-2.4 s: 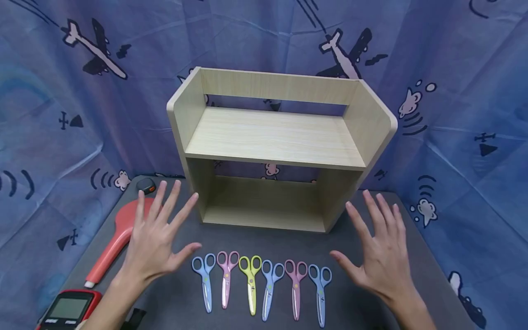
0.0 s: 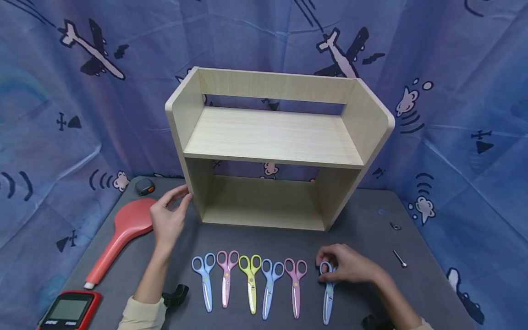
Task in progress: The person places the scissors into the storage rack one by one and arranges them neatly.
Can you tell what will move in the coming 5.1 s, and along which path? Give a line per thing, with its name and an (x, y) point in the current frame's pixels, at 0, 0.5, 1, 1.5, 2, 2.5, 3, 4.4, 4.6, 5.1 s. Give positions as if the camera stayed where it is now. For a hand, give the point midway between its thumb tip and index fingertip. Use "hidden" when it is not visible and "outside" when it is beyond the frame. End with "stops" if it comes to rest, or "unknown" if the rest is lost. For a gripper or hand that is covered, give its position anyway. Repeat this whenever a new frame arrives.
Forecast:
blue craft scissors: (330, 286) (339, 295) (336, 292) (312, 272) (301, 232) (287, 190) (257, 149) (213, 133) (213, 131) (206, 131)
right hand: (327, 272) (341, 281) (346, 279) (335, 268) (325, 235) (309, 193) (277, 152) (224, 138) (223, 139) (214, 141)

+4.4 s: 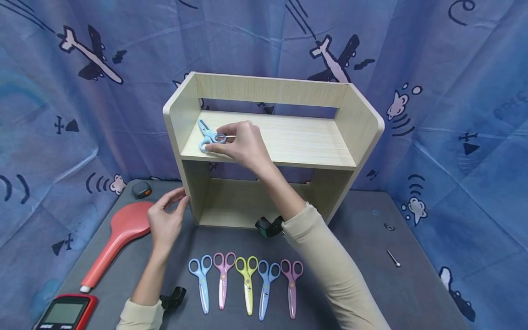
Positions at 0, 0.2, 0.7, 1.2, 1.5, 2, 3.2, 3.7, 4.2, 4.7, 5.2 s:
pink craft scissors: (291, 283) (291, 283) (291, 283) (291, 283) (291, 283) (291, 283) (291, 283) (292, 283) (296, 282) (302, 288) (305, 298)
right hand: (221, 141) (219, 141) (211, 144) (209, 143) (214, 140) (241, 160) (292, 264) (293, 267) (295, 268) (301, 275) (310, 282)

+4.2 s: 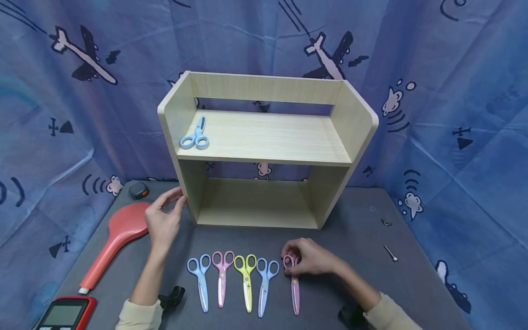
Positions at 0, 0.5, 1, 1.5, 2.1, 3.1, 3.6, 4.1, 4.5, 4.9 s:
pink craft scissors: (295, 279) (300, 285) (303, 295) (304, 294) (289, 256) (255, 158) (238, 132) (234, 129) stops
right hand: (294, 265) (299, 272) (308, 279) (311, 280) (305, 245) (276, 154) (256, 127) (249, 124) (247, 125) (247, 131)

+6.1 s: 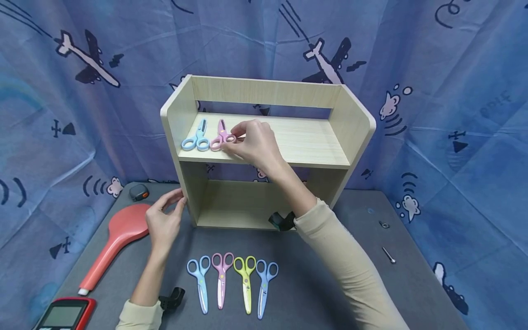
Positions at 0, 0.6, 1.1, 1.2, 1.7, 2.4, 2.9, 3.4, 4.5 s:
right hand: (234, 142) (233, 147) (234, 149) (233, 149) (243, 149) (259, 224) (267, 261) (270, 270) (275, 271)

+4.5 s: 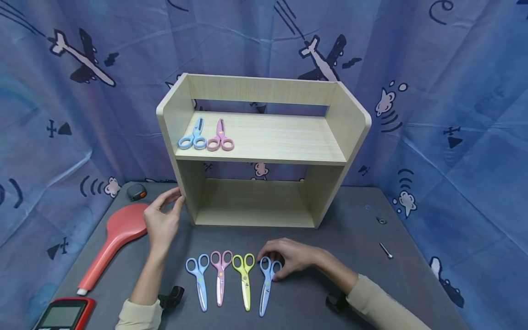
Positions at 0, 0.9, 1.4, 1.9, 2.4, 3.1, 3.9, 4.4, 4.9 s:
blue craft scissors: (268, 280) (279, 290) (278, 290) (270, 249) (270, 200) (264, 133) (249, 131) stops
right hand: (273, 268) (295, 286) (296, 287) (292, 255) (289, 215) (272, 146) (252, 138) (251, 143) (255, 142)

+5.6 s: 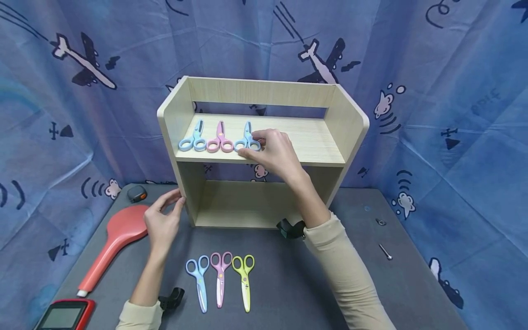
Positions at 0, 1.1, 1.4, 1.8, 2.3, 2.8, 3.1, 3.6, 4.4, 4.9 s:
yellow craft scissors: (244, 278) (244, 278) (244, 278) (244, 278) (245, 278) (247, 278) (251, 276) (261, 277) (267, 290) (269, 294)
right hand: (253, 146) (259, 205) (250, 235) (245, 259) (243, 264) (245, 263) (249, 264) (260, 268) (281, 280) (285, 288)

